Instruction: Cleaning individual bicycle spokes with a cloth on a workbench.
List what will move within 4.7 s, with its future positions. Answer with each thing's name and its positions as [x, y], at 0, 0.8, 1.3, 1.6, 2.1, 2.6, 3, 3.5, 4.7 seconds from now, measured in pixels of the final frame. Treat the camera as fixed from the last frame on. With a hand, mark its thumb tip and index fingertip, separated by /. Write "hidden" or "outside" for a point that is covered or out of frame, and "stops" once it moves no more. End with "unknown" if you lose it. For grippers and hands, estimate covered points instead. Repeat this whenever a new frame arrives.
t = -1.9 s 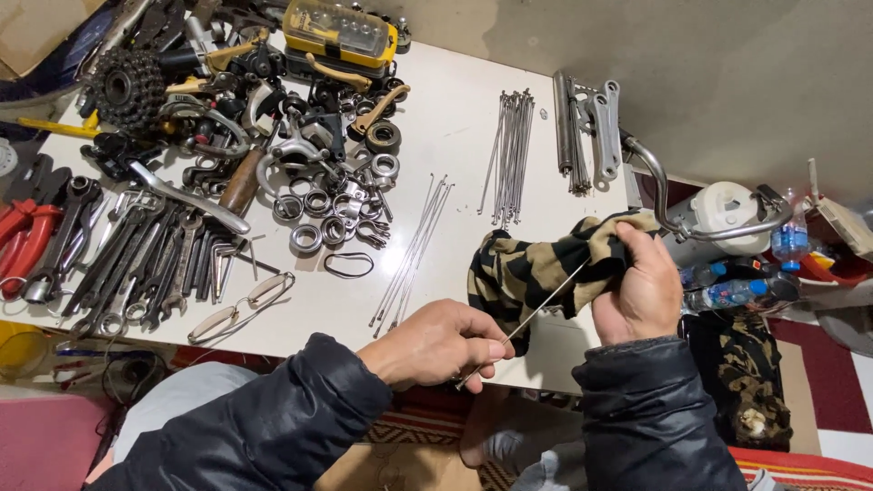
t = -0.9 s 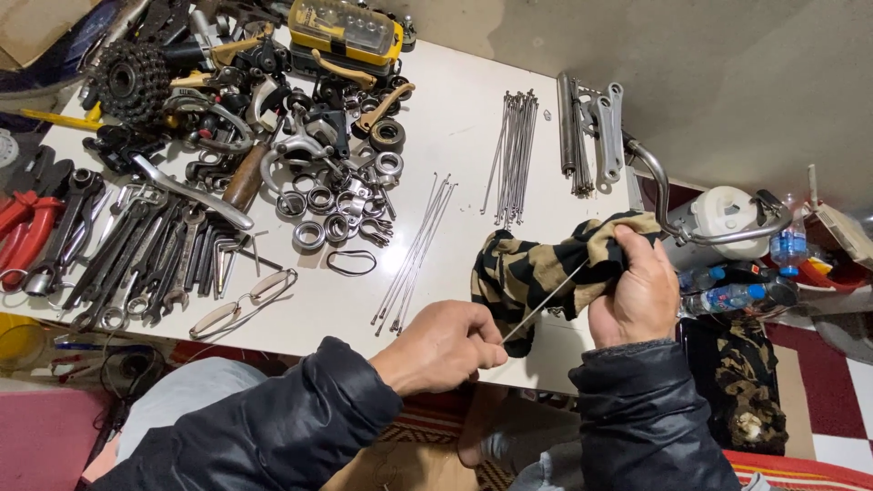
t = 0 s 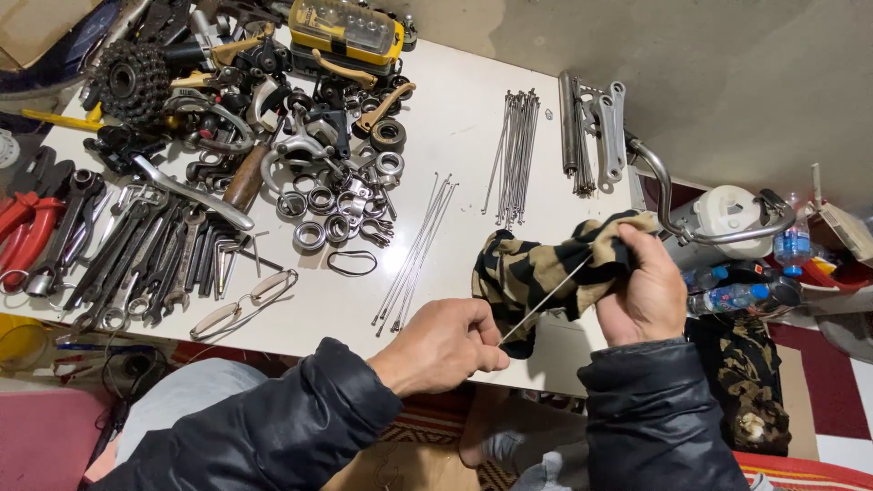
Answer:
black and tan camouflage cloth: [557, 269] [551, 270] [518, 282] [544, 273] [522, 281] [554, 272] [513, 288] [548, 274] [516, 287]
thin metal bicycle spoke: [548, 297] [545, 297] [529, 255] [536, 290] [518, 278] [556, 295] [509, 258] [551, 295] [523, 256]
left hand: [500, 361]/[495, 350] [501, 362]/[492, 350] [497, 302]/[508, 302] [504, 337]/[500, 333] [503, 307]/[508, 309] [509, 349]/[503, 348] [496, 310]/[491, 310] [511, 348]/[514, 359] [489, 312]/[482, 305]
right hand: [615, 226]/[621, 219] [608, 222]/[614, 217] [526, 248]/[524, 243] [583, 220]/[583, 218] [540, 248]/[542, 245] [627, 233]/[640, 234] [505, 273]/[505, 271] [612, 233]/[616, 234] [526, 259]/[516, 269]

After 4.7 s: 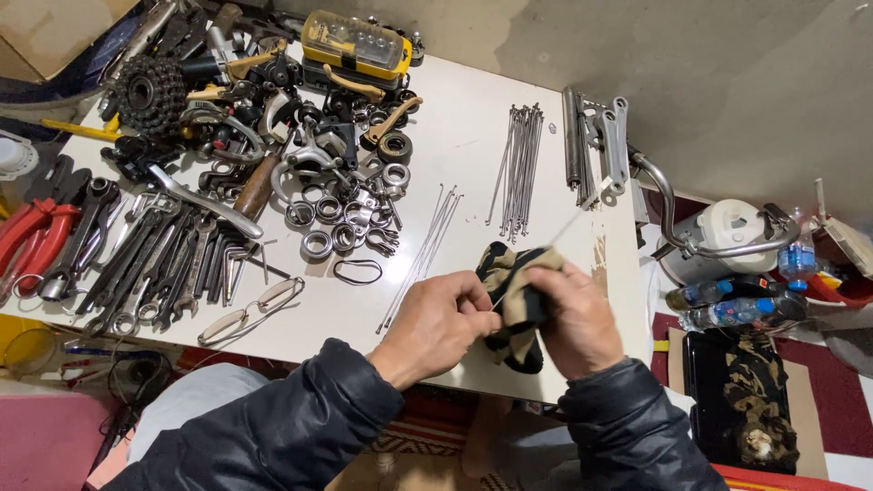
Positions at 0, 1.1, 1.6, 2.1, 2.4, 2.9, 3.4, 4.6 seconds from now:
black and tan camouflage cloth: [518, 297] [521, 297] [554, 284] [517, 308] [500, 330] [529, 296] [496, 313] [547, 282]
thin metal bicycle spoke: [525, 267] [530, 266] [555, 304] [526, 264] [540, 355] [567, 233] [555, 238] [548, 294]
left hand: [491, 322]/[485, 315] [503, 319]/[509, 324] [511, 359]/[502, 356] [498, 298]/[496, 289] [464, 266]/[468, 250] [475, 289]/[493, 284] [483, 304]/[493, 305] [483, 356]/[480, 344]
right hand: [528, 270]/[518, 280] [521, 277]/[518, 270] [624, 238]/[625, 237] [530, 273]/[522, 273] [508, 311]/[510, 319] [586, 243]/[569, 243] [530, 264]/[520, 255] [637, 238]/[630, 228]

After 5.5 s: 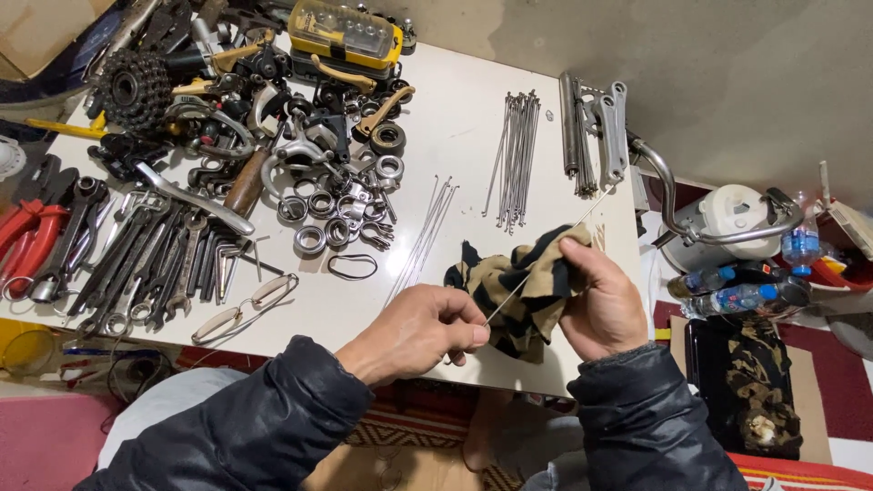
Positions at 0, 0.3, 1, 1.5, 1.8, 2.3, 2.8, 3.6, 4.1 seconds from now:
black and tan camouflage cloth: [522, 286] [536, 280] [521, 292] [543, 280] [518, 290] [548, 279] [518, 290] [548, 280] [511, 297]
thin metal bicycle spoke: [528, 278] [540, 295] [537, 259] [548, 287] [526, 268] [549, 288] [539, 249] [550, 282] [533, 251]
left hand: [486, 336]/[486, 334] [482, 361]/[485, 364] [483, 312]/[497, 311] [488, 353]/[486, 352] [484, 314]/[492, 318] [490, 350]/[488, 341] [484, 310]/[494, 309] [484, 339]/[484, 330] [487, 312]/[489, 312]
right hand: [567, 244]/[558, 241] [607, 225]/[598, 222] [546, 257]/[535, 254] [609, 224]/[607, 223] [547, 253]/[538, 253] [624, 224]/[617, 219] [539, 253]/[530, 250] [615, 223]/[607, 222] [518, 264]/[516, 267]

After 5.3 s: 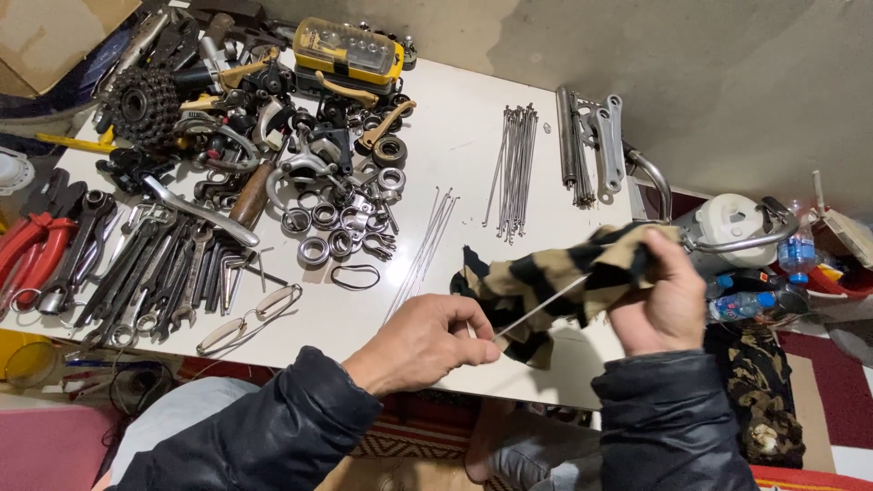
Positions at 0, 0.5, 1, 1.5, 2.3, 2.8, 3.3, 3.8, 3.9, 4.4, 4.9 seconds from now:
black and tan camouflage cloth: [559, 281] [524, 297] [556, 284] [557, 285] [535, 292] [556, 281] [550, 274] stops
thin metal bicycle spoke: [561, 293] [528, 286] [559, 304] [561, 307] [541, 291] [558, 311] [551, 301] [537, 295] [553, 302] [536, 335] [530, 349]
left hand: [490, 353]/[489, 342] [491, 328]/[502, 337] [491, 370]/[482, 362] [501, 374]/[485, 377] [489, 344]/[493, 342] [494, 387]/[496, 389] [495, 381]/[499, 388] [491, 370]/[497, 374] [492, 375]/[498, 382] [496, 387]/[492, 394] [498, 395]/[501, 406]
right hand: [643, 227]/[638, 217] [561, 260]/[551, 258] [640, 240]/[636, 230] [654, 241]/[652, 233] [594, 243]/[576, 230] [642, 239]/[641, 233] [643, 239]/[612, 219] [652, 239]/[632, 237] [657, 237]/[652, 237] [632, 243]/[641, 234] [630, 244]/[639, 231]

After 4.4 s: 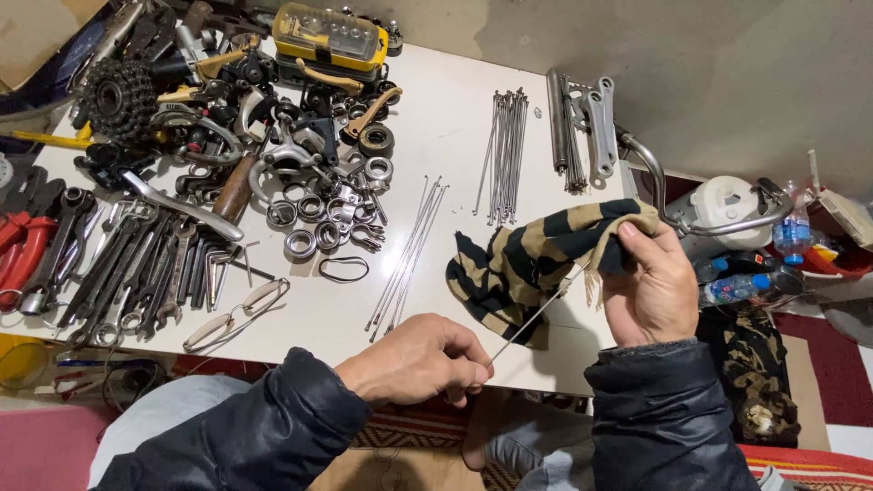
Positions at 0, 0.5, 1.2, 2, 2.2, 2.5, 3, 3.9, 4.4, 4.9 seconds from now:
black and tan camouflage cloth: [543, 254] [542, 255] [543, 253] [544, 254] [544, 255] [540, 256] [529, 261] [507, 275] [538, 261] [494, 277]
thin metal bicycle spoke: [528, 323] [522, 337] [521, 337] [513, 332] [517, 327] [539, 294] [537, 287] [519, 274] [542, 296] [517, 264]
left hand: [487, 377]/[484, 383] [489, 384]/[494, 395] [494, 390]/[480, 393] [495, 384]/[465, 374] [493, 369]/[489, 369] [484, 341]/[497, 339] [489, 350]/[495, 349] [480, 320]/[470, 316] [485, 349]/[484, 357] [472, 317]/[464, 317]
right hand: [625, 228]/[634, 218] [622, 229]/[632, 216] [623, 230]/[634, 217] [624, 230]/[635, 218] [626, 230]/[636, 215] [608, 225]/[620, 221] [591, 220]/[585, 226] [523, 249]/[527, 256] [618, 218]/[614, 224] [491, 271]/[491, 273]

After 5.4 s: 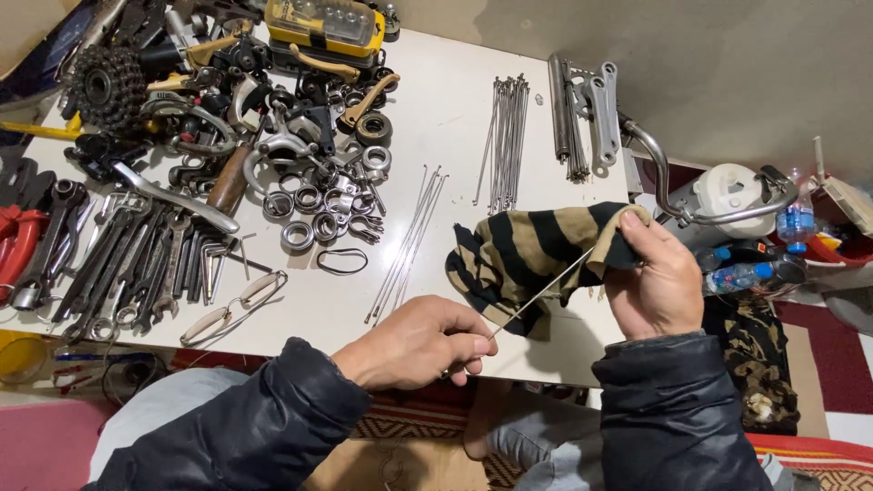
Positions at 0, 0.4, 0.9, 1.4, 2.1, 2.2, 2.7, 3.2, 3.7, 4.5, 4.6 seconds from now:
black and tan camouflage cloth: [540, 254] [512, 270] [535, 254] [510, 272] [496, 282] [496, 282] [518, 277] [526, 273] [532, 264] [549, 257] [550, 259]
thin metal bicycle spoke: [548, 286] [531, 263] [535, 285] [532, 248] [496, 268] [490, 267] [515, 301] [539, 224] [546, 251] [562, 261] [559, 263]
left hand: [487, 342]/[494, 353] [480, 319]/[470, 314] [491, 334]/[492, 337] [496, 286]/[489, 310] [467, 229]/[439, 250] [488, 254]/[485, 228] [444, 278]/[437, 278] [473, 265]/[478, 268] [484, 290]/[494, 289] [480, 308]/[493, 312] [481, 308]/[491, 308]
right hand: [625, 212]/[616, 217] [531, 236]/[528, 235] [619, 206]/[601, 219] [523, 247]/[517, 258] [489, 277]/[488, 293] [488, 285]/[489, 299] [545, 248]/[535, 248] [570, 232]/[557, 226] [595, 208]/[584, 211] [646, 207]/[634, 213] [640, 209]/[624, 217]

